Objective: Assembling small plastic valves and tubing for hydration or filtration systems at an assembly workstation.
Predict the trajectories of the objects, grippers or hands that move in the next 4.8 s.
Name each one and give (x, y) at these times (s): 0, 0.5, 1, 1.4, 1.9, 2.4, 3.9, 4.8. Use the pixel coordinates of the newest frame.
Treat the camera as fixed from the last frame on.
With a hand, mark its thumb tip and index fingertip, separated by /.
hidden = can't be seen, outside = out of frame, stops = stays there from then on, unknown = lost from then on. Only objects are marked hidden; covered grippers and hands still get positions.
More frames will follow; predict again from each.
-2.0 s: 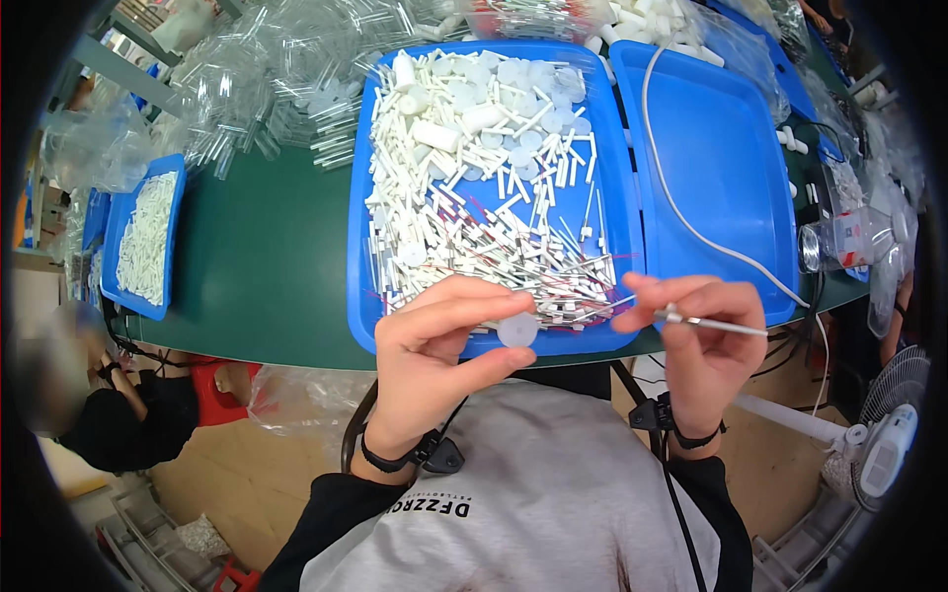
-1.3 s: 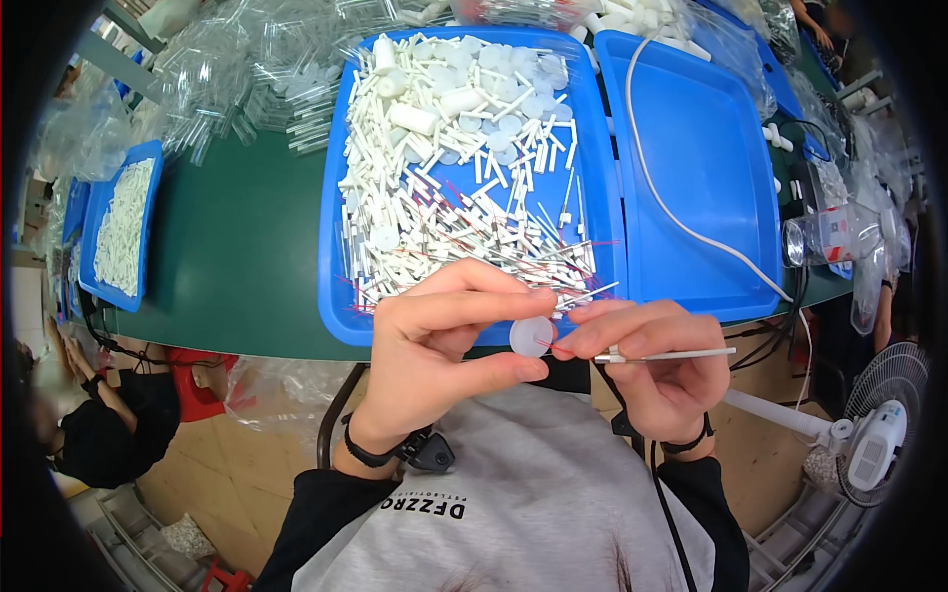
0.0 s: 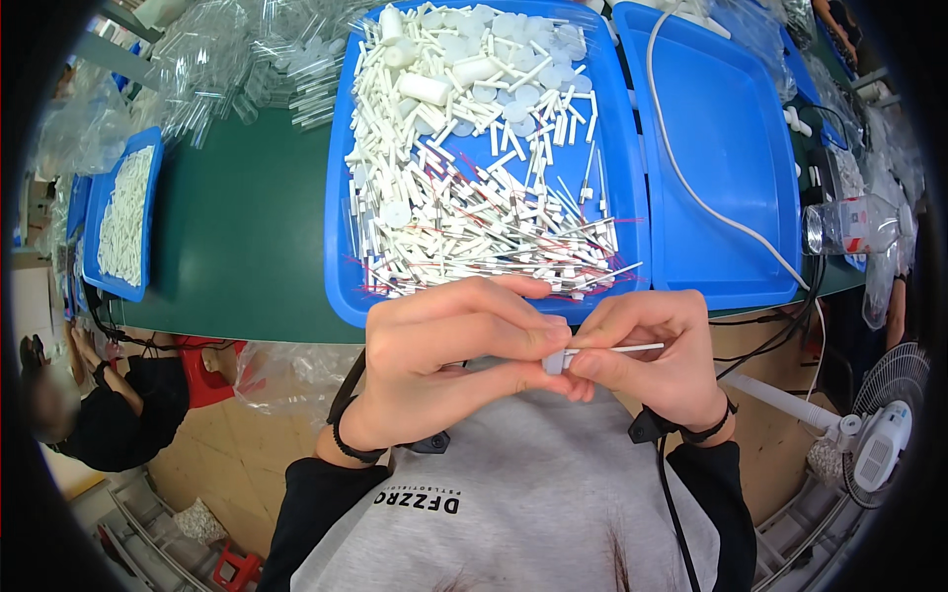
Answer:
translucent round plastic cap: (554, 361) (440, 299) (395, 295) (419, 306) (423, 309) (391, 295) (466, 309) (628, 241)
thin white rod with red wires: (607, 349) (495, 300) (456, 296) (482, 312) (488, 322) (455, 290) (509, 314) (652, 251)
short white sleeve tube: hidden hidden hidden hidden hidden (551, 274) (534, 313) (649, 227)
left hand: (550, 379)/(547, 340) (477, 328)/(454, 279) (403, 299)/(405, 268) (423, 316)/(427, 282) (433, 320)/(437, 288) (408, 305)/(400, 267) (486, 336)/(481, 285) (545, 363)/(532, 259)
right hand: (577, 364)/(575, 358) (619, 270)/(628, 205) (609, 170)/(591, 149) (605, 164)/(595, 151) (586, 186)/(576, 168) (569, 279)/(565, 261) (559, 316)/(559, 294) (648, 268)/(657, 246)

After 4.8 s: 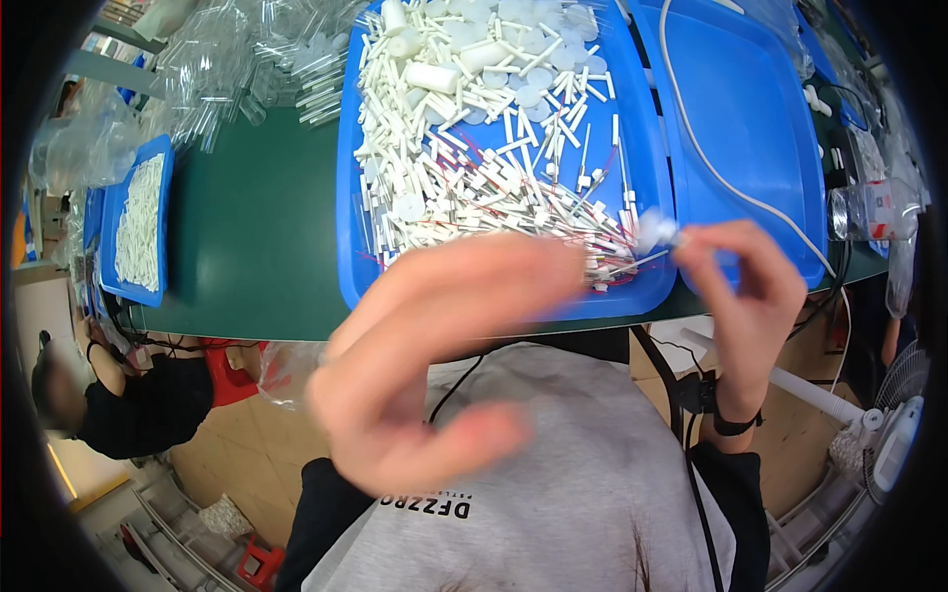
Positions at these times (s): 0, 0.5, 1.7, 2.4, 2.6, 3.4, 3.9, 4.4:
translucent round plastic cap: (652, 228) (740, 183) stops
thin white rod with red wires: (677, 238) (717, 177) stops
short white sleeve tube: (673, 213) (715, 176) stops
thin white rod with red wires: hidden (600, 209) (725, 197) (724, 223) (726, 237) (701, 268) (679, 297) (670, 308)
short white sleeve tube: hidden hidden hidden hidden hidden (653, 256) (662, 291) (658, 304)
right hand: (673, 257)/(683, 234) (639, 228)/(631, 209) (718, 215)/(734, 195) (727, 240)/(737, 220) (728, 252)/(739, 233) (711, 283)/(727, 262) (678, 309)/(688, 279) (668, 317)/(679, 298)

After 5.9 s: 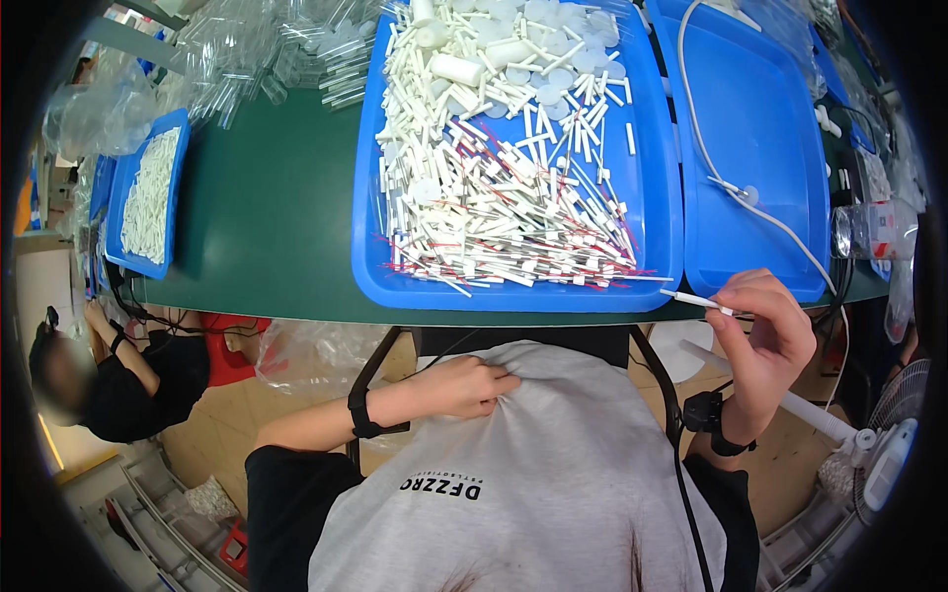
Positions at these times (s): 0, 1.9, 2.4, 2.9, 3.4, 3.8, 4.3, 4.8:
thin white rod with red wires: (705, 303) (693, 283) (686, 276) (725, 291) (644, 312) (766, 326) (754, 350) (714, 343)
short white sleeve tube: (693, 299) (677, 280) (667, 272) (701, 281) (621, 310) (767, 329) (793, 352) (747, 354)
translucent round plastic cap: hidden hidden hidden (621, 213) (590, 304) (583, 304) (598, 314) (602, 306)
left hand: (488, 400)/(506, 383) (537, 402)/(552, 394) (552, 95)/(550, 78) (582, 238)/(632, 172) (565, 350)/(596, 251) (577, 356)/(558, 269) (586, 354)/(606, 282) (588, 341)/(596, 271)
right hand: (703, 315)/(720, 298) (693, 297)/(711, 276) (689, 289)/(706, 268) (706, 302)/(738, 284) (656, 323)/(661, 302) (699, 323)/(732, 296) (697, 380)/(758, 312) (638, 351)/(704, 315)

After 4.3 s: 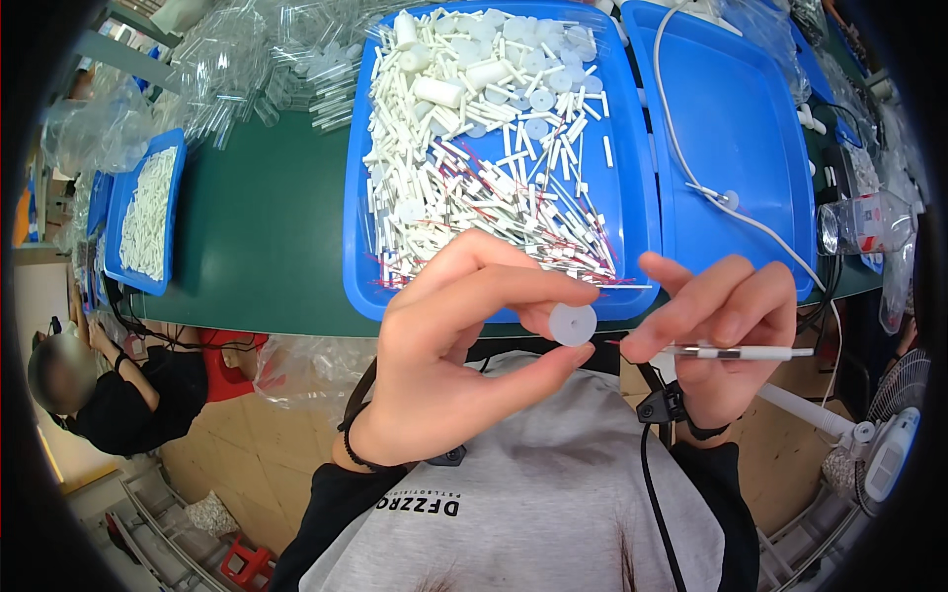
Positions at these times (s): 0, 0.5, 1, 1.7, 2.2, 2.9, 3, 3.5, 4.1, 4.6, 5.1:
thin white rod with red wires: (718, 352) (681, 346) (608, 325) (623, 328) (724, 198) (720, 187) (720, 185) (717, 177) stops
short white sleeve tube: (764, 352) (718, 356) (688, 350) (654, 343) hidden hidden hidden (715, 177) stops
translucent round plastic cap: (572, 323) (576, 315) (573, 321) (578, 330) (716, 177) (739, 180) stops
thin white rod with red wires: hidden hidden hidden hidden hidden (650, 158) (691, 182) (684, 182) (612, 230) (601, 245) (606, 242)
short white sleeve tube: (609, 151) (609, 151) (609, 151) (609, 151) (609, 151) (609, 151) (609, 151) (608, 155) (546, 222) (546, 236) (546, 237)
left hand: (564, 361)/(578, 292) (566, 349)/(568, 283) (563, 352)/(570, 290) (568, 356)/(584, 300) (464, 268)/(462, 221) (564, 160)/(566, 147) (587, 150)/(598, 138) (587, 151)/(588, 141) (521, 233)/(537, 215) (515, 242)/(531, 225) (518, 244)/(534, 227)
right hand: (666, 382)/(726, 315) (612, 357)/(670, 320) (606, 330)/(608, 304) (591, 341)/(589, 329) (707, 208)/(727, 181) (655, 201)/(652, 180) (691, 196)/(688, 177) (694, 217)/(696, 191) (633, 247)/(632, 217) (631, 257)/(623, 227) (638, 257)/(630, 230)

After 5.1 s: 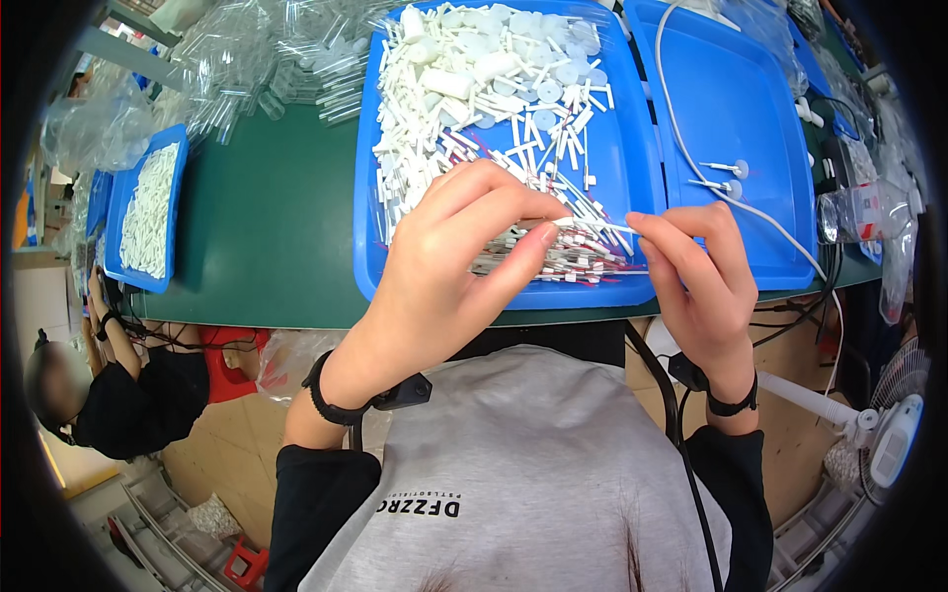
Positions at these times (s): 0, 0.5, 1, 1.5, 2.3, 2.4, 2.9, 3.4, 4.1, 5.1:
thin white rod with red wires: (616, 228) (604, 236) (602, 268) (602, 268) (694, 226) (709, 219) (728, 223) (749, 264) (719, 276) (630, 305)
short white sleeve tube: (558, 222) (563, 230) (583, 268) (588, 264) (687, 220) (706, 209) (746, 211) (782, 275) (749, 282) (675, 320)
translucent round plastic cap: hidden hidden hidden hidden hidden hidden (566, 64) (622, 226) (603, 249) (596, 296)
left hand: (531, 230)/(547, 212) (536, 241)/(554, 221) (557, 271)/(571, 257) (564, 272)/(577, 256) (480, 84)/(477, 69) (501, 86)/(502, 67) (562, 83)/(565, 57) (611, 239)/(621, 195) (590, 267)/(608, 220) (571, 319)/(609, 265)
right hand: (647, 242)/(640, 214) (637, 255)/(629, 223) (606, 282)/(602, 234) (604, 278)/(607, 254) (689, 246)/(684, 227) (705, 236)/(697, 221) (717, 236)/(719, 212) (735, 260)/(759, 230) (677, 277)/(718, 245) (619, 308)/(614, 295)

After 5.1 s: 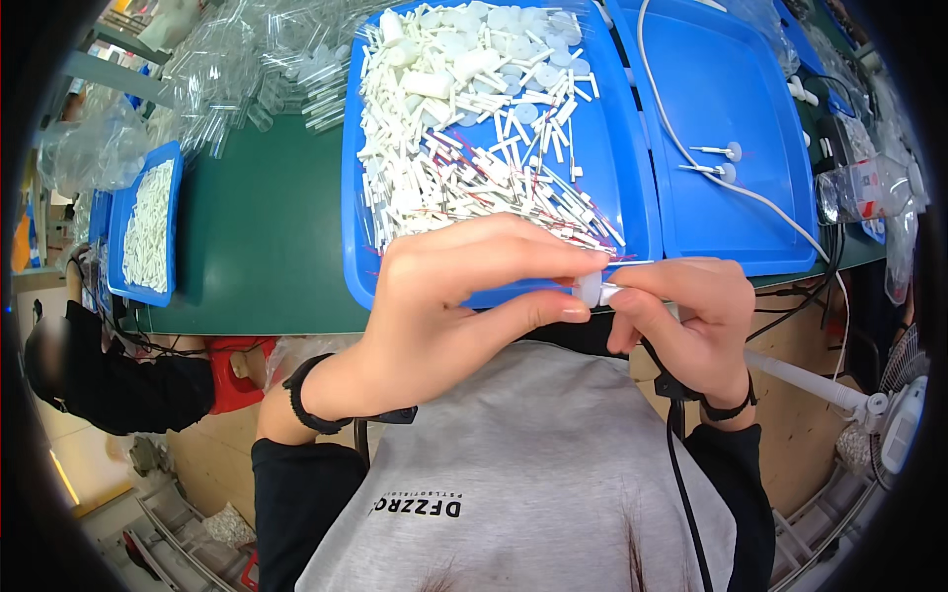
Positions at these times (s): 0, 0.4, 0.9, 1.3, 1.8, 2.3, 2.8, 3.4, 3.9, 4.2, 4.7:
thin white rod with red wires: (622, 296) (705, 185) (693, 130) stops
short white sleeve tube: (670, 309) (686, 213) (690, 128) stops
translucent round plastic cap: (587, 289) (687, 172) (716, 141) stops
thin white rod with red wires: hidden hidden (577, 192) (581, 197) (581, 178) (585, 214) (633, 177) (729, 223) (709, 285) (698, 286) (654, 293)
translucent round plastic cap: hidden hidden hidden hidden hidden hidden hidden (603, 135) (579, 209) (580, 225) (586, 265)
left hand: (557, 313)/(592, 257) (544, 233)/(555, 156) (481, 219)/(489, 174) (500, 174)/(497, 144) (578, 189)/(583, 166) (566, 223)/(556, 213) (543, 101)/(542, 65) (599, 166)/(601, 117) (573, 249)/(577, 175) (574, 265)/(580, 188) (562, 303)/(587, 226)
right hand: (607, 300)/(601, 287) (698, 195)/(690, 184) (616, 229)/(622, 221) (622, 218)/(632, 216) (635, 204)/(647, 203) (586, 233)/(589, 201) (640, 200)/(645, 183) (690, 223)/(726, 199) (646, 288)/(696, 249) (640, 290)/(680, 254) (613, 289)/(637, 261)

